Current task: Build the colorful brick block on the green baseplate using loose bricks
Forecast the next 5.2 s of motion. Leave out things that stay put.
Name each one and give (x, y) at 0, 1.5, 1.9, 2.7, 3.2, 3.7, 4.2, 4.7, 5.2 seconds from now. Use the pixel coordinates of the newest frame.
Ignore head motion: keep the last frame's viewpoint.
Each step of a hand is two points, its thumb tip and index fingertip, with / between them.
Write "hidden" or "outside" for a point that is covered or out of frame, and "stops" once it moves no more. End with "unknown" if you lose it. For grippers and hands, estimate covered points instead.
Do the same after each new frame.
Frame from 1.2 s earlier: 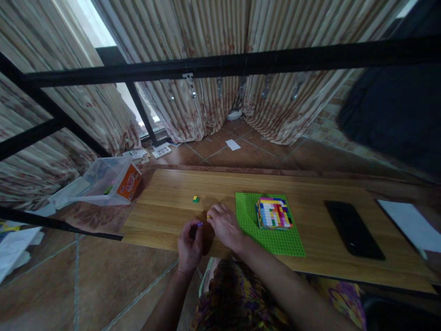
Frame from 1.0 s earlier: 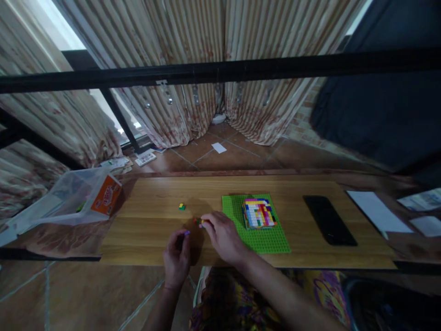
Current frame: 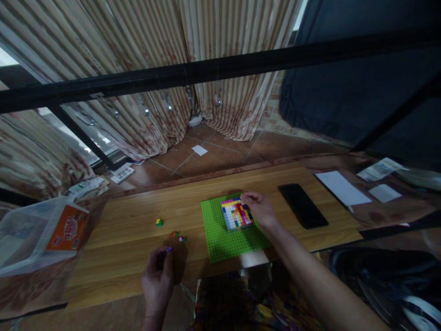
small purple brick: (169, 249) (205, 246) (244, 232) (241, 201) hidden hidden hidden hidden hidden
left hand: (171, 253)/(167, 251) (207, 250)/(206, 244) (247, 236)/(248, 229) (240, 197)/(242, 204) (239, 197)/(242, 207) (238, 198)/(243, 205) (224, 196)/(227, 194) (240, 222)/(222, 204) unknown
right hand: (242, 196)/(242, 198) (243, 227)/(238, 222) (250, 237)/(244, 231) (246, 199)/(241, 198) (243, 197)/(242, 197) (241, 198)/(243, 198) (245, 195)/(242, 197) (237, 196)/(237, 202) (243, 194)/(236, 201)

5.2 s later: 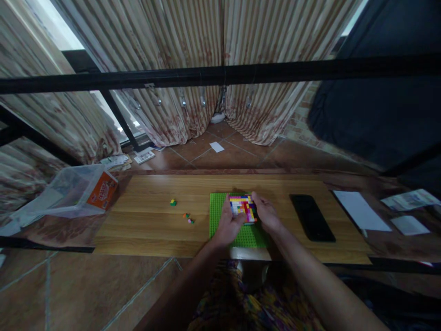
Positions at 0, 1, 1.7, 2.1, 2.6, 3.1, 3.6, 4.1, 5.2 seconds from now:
small yellow brick: (173, 200) (173, 200) (189, 216) (197, 219) (211, 228) (247, 211) (236, 196) (212, 217) (208, 213)
small green brick: (174, 203) (174, 203) (187, 219) (193, 222) (209, 235) (193, 223) (191, 219) stops
right hand: (253, 192)/(245, 198) (192, 229)/(191, 221) (198, 216)/(197, 215) (196, 221)/(194, 218) (210, 226)/(211, 232) (248, 211)/(245, 209) (238, 198)/(236, 199) (215, 216)/(215, 220) (226, 211)/(223, 212)

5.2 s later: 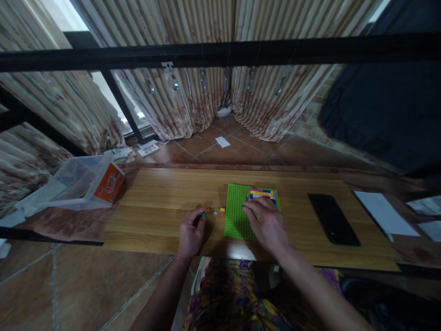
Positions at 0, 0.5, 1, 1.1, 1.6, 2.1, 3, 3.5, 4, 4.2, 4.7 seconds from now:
small green brick: (204, 215) (204, 215) (204, 215) (204, 215) (205, 216) (204, 215) (240, 232) (254, 194) stops
small green brick: hidden hidden hidden hidden hidden hidden (237, 232) (210, 219) stops
left hand: (204, 218)/(206, 211) (204, 218)/(206, 211) (204, 218)/(207, 211) (204, 218)/(207, 212) (204, 218)/(207, 211) (205, 218)/(206, 211) (238, 234)/(238, 229) (211, 221)/(214, 217) stops
right hand: (245, 208)/(240, 209) (254, 194)/(252, 194) (255, 197)/(250, 195) (255, 199)/(249, 194) (257, 201)/(248, 194) (259, 201)/(250, 193) (246, 230)/(244, 228) (259, 197)/(254, 197) (256, 195)/(253, 195) (257, 196)/(253, 194) (260, 201)/(254, 195)

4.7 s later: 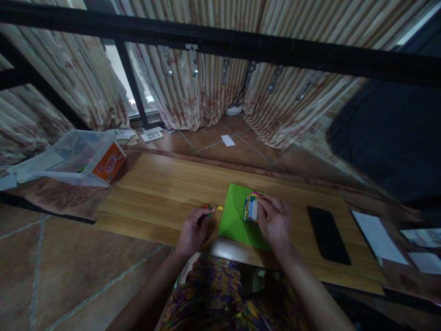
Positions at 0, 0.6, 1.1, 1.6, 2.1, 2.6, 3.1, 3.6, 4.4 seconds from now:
small yellow brick: (220, 208) (220, 208) (220, 208) (220, 208) (220, 208) (220, 208) (220, 208) (219, 208) (241, 230)
small green brick: (209, 215) (208, 216) (206, 214) (213, 227) (258, 210) (261, 198) (259, 194) hidden hidden
left hand: (208, 218)/(213, 214) (208, 218)/(213, 215) (207, 218)/(210, 212) (215, 229)/(213, 223) (220, 221)/(221, 208) (224, 215)/(224, 196) (221, 212)/(227, 207) (219, 209)/(222, 209) (241, 234)/(240, 231)
right hand: (261, 205)/(255, 198) (259, 206)/(252, 198) (244, 213)/(239, 207) (217, 228)/(212, 224) (261, 214)/(254, 209) (262, 199)/(255, 197) (259, 195)/(258, 193) (258, 195)/(257, 194) (246, 234)/(239, 229)

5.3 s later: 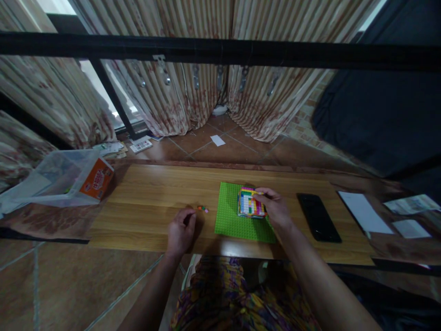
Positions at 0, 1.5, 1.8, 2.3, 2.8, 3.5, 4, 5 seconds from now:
small orange brick: (199, 208) hidden hidden hidden hidden hidden hidden (245, 240)
left hand: (195, 215)/(196, 214) (200, 209)/(204, 211) (198, 209)/(202, 207) (200, 209)/(202, 207) (200, 208)/(202, 207) (201, 209)/(203, 207) (207, 217)/(206, 213) (245, 242)/(248, 239)
right hand: (254, 195)/(256, 192) (209, 211)/(206, 212) (211, 213)/(206, 215) (271, 203)/(265, 203) (259, 194)/(257, 193) (259, 193)/(259, 191) (263, 199)/(261, 195) (250, 237)/(246, 237)

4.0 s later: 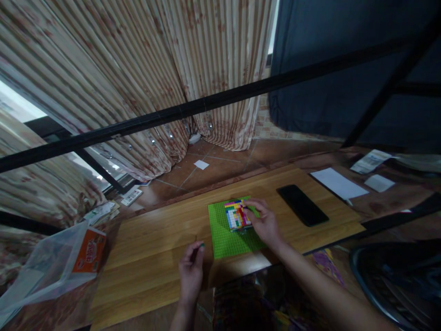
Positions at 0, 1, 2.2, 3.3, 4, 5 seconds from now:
small orange brick: hidden (241, 258) (242, 207) (244, 203) hidden hidden
left hand: (204, 248)/(203, 244) (244, 259)/(246, 255) (212, 249)/(215, 247) (211, 249)/(213, 245) (242, 241)/(236, 232) (240, 202)/(239, 198)
right hand: (244, 211)/(242, 208) (244, 253)/(243, 254) (242, 207)/(242, 202) (241, 203)/(242, 202) (243, 242)/(233, 242) (245, 205)/(244, 207)

